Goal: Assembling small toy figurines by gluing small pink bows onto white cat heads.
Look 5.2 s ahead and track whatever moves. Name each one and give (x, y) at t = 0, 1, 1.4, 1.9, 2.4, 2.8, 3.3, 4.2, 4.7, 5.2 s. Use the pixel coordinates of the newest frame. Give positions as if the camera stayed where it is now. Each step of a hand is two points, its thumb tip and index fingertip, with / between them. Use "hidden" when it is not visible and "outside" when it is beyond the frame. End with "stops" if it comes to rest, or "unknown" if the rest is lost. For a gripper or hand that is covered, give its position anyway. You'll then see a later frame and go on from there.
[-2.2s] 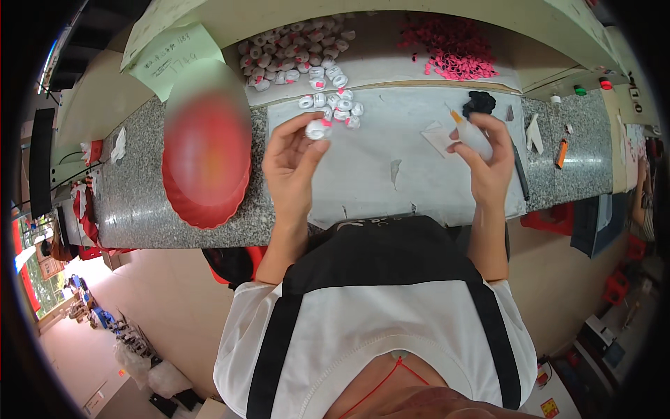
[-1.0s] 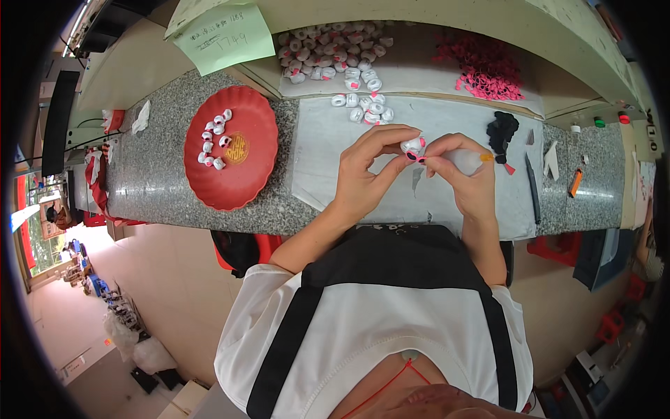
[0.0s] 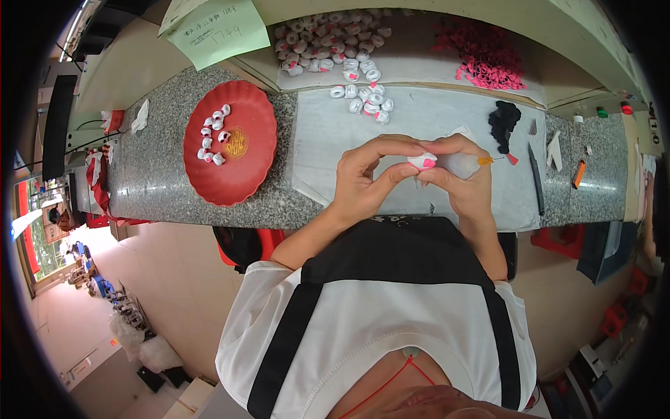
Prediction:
glue bottle with orange nozzle: (462, 163) (452, 163) (478, 157) (456, 184) (510, 173) (491, 161) (475, 154) (478, 207) stops
small white tissue: (466, 137) (466, 137) (462, 139) (424, 147) (474, 155) (458, 160) stops
white toy cat head: (422, 160) (416, 155) (414, 146) (414, 152) (391, 149) (227, 116) stops
white toy cat head: hidden hidden hidden hidden hidden (339, 88) (343, 103) (413, 142) (417, 145) (420, 148)
pink and black bow piece: hidden hidden (414, 152) (405, 153) (396, 154) hidden hidden hidden hidden hidden
left hand: (413, 169)/(417, 150) (406, 167)/(407, 150) (405, 154)/(402, 136) (412, 165)/(407, 144) (392, 158)/(391, 138) (285, 120)/(279, 107) (349, 109)/(347, 98) (413, 159)/(408, 123) unknown
right hand: (421, 174)/(425, 149) (417, 167)/(414, 145) (470, 153)/(474, 140) (427, 167)/(434, 157) (483, 161)/(487, 149) (474, 155)/(482, 135) (469, 167)/(473, 148) (451, 218)/(493, 198) stops

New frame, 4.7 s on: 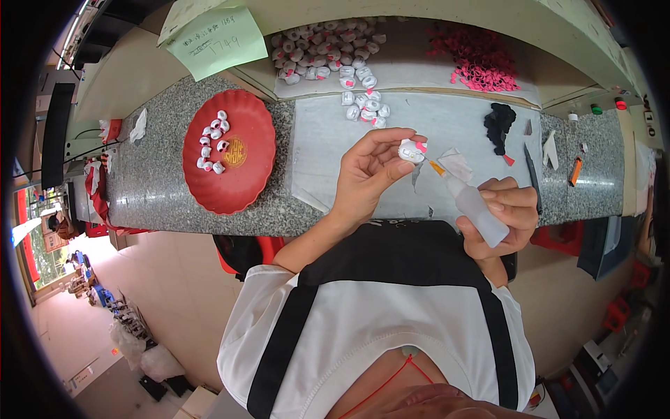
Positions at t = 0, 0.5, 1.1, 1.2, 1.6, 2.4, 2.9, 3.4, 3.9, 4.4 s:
glue bottle with orange nozzle: (478, 212) (478, 212) (481, 208) (492, 198) (470, 93) (466, 142) (481, 167) (469, 169) stops
white toy cat head: (414, 151) (418, 153) (414, 152) (408, 146) (349, 125) (422, 147) (423, 151) (423, 157) (429, 172) (428, 166)
right hand: (455, 220)/(494, 204) (452, 220)/(490, 203) (458, 214)/(495, 196) (472, 204)/(504, 190) (458, 96)/(463, 82) (438, 142)/(437, 138) (448, 168)/(451, 163) (435, 174)/(447, 149) (429, 183)/(433, 158) (431, 178)/(431, 154)

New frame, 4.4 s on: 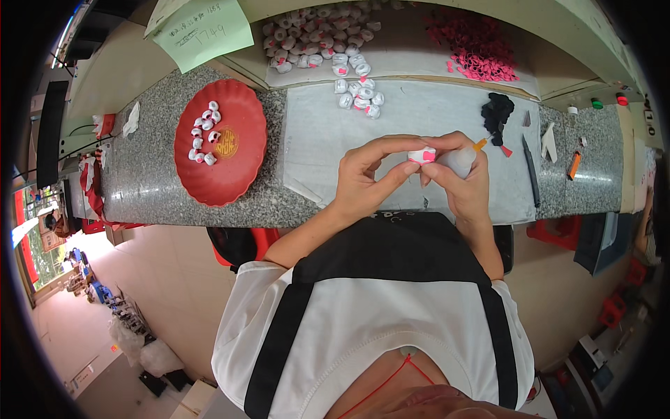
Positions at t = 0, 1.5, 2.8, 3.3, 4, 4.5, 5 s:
glue bottle with orange nozzle: (460, 159) (488, 146) (473, 205) (472, 205) (483, 129) (457, 88) (455, 134)
white toy cat head: (422, 155) (200, 108) stops
white toy cat head: hidden hidden (403, 138) (408, 142) (339, 112) (352, 108) (391, 122)
left hand: (413, 167)/(420, 144) (382, 127)/(386, 112) (402, 155)/(398, 120) (409, 161)/(407, 126) (350, 128)/(339, 99) (357, 125)/(343, 92) (389, 139)/(389, 110)
right hand: (425, 167)/(425, 143) (483, 158)/(489, 141) (443, 209)/(485, 193) (441, 210)/(483, 193) (472, 135)/(483, 119) (461, 89)/(457, 77) (419, 139)/(422, 133)

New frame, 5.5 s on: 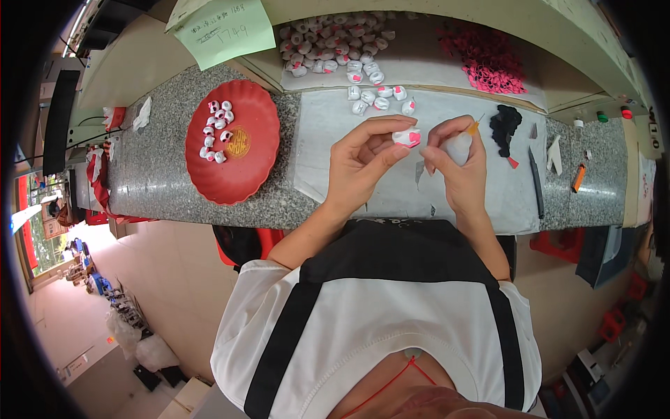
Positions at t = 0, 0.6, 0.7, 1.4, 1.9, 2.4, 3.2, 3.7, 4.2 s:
glue bottle with orange nozzle: (459, 147) (454, 159) (454, 159) (451, 160) (467, 170) (451, 176) (460, 170) (455, 171) (481, 149)
small white tissue: hidden hidden hidden hidden (455, 157) (423, 140) (460, 145) stops
white toy cat head: (406, 137) (417, 158) (417, 156) (415, 156) (406, 133) (411, 144) (420, 168) (411, 173) (242, 127)
left hand: (406, 153)/(405, 123) (406, 167)/(414, 148) (407, 168)/(415, 147) (403, 164)/(409, 144) (398, 142)/(404, 123) (407, 154)/(406, 133) (416, 176)/(422, 157) (411, 181)/(416, 161) (293, 120)/(277, 103)
right hand: (425, 152)/(434, 137) (416, 172)/(421, 147) (417, 171)/(422, 145) (419, 168)/(418, 147) (463, 169)/(466, 160) (431, 154)/(437, 146) (428, 175)/(433, 158) (423, 174)/(427, 161) (470, 158)/(476, 134)

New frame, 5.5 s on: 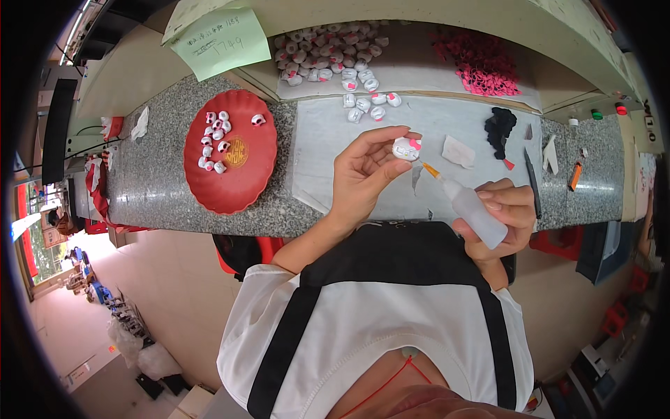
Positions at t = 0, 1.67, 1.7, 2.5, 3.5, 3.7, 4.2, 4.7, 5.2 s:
glue bottle with orange nozzle: (477, 215) (475, 209) (476, 206) (448, 61) (467, 166) (467, 163) (458, 172) stops
white toy cat head: (407, 148) (409, 151) (406, 149) (348, 133) (415, 152) (419, 155) (419, 160) (426, 171) (426, 173)
left hand: (407, 166)/(402, 128) (411, 167)/(413, 139) (408, 166)/(410, 137) (359, 147)/(346, 116) (411, 164)/(413, 138) (413, 167)/(416, 142) (410, 174)/(415, 148) (415, 183)/(421, 161) (414, 182)/(423, 162)
right hand: (444, 224)/(490, 206) (448, 216)/(486, 198) (452, 212)/(489, 193) (443, 71)/(442, 58) (433, 171)/(440, 164) (431, 167)/(437, 162) (425, 176)/(433, 149) (423, 184)/(426, 157) (424, 187)/(428, 161)

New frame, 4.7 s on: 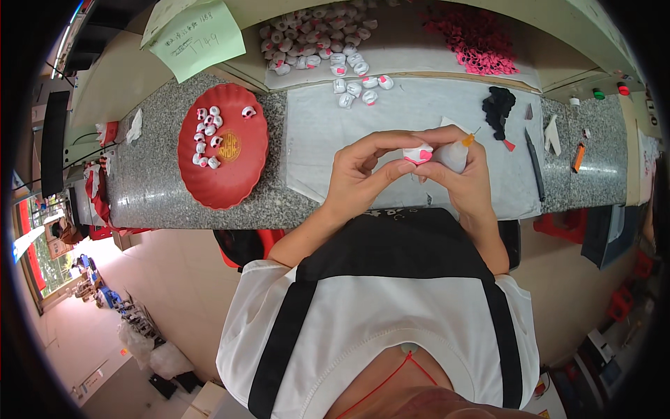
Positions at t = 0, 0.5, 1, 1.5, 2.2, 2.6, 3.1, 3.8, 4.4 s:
glue bottle with orange nozzle: (453, 155) (456, 156) (454, 156) (440, 155) (462, 143) (464, 149) (466, 144) (501, 154) (465, 194)
small white tissue: (447, 122) (447, 122) (447, 122) (437, 121) (425, 121) (436, 132) (447, 136) stops
white toy cat head: (418, 154) (416, 156) (409, 155) (352, 146) (339, 136) (247, 137) (199, 152) stops
white toy cat head: (385, 82) (385, 82) (385, 82) (385, 82) (385, 82) (385, 82) (390, 96) (398, 124) (397, 132)
pink and black bow piece: (412, 154) (411, 157) (410, 160) (386, 144) (360, 136) hidden hidden hidden hidden
left hand: (409, 167)/(414, 144) (408, 166)/(416, 145) (410, 170)/(413, 143) (375, 149)/(377, 132) (359, 142)/(355, 117) (271, 138)/(260, 125) (390, 95)/(395, 81) (396, 136)/(392, 115) (398, 151)/(389, 118)
right hand: (418, 168)/(420, 140) (419, 170)/(422, 143) (422, 167)/(418, 141) (414, 162)/(407, 127) (433, 137)/(435, 128) (441, 145)/(443, 133) (461, 153)/(466, 133) (487, 159)/(508, 143) (431, 202)/(474, 183)

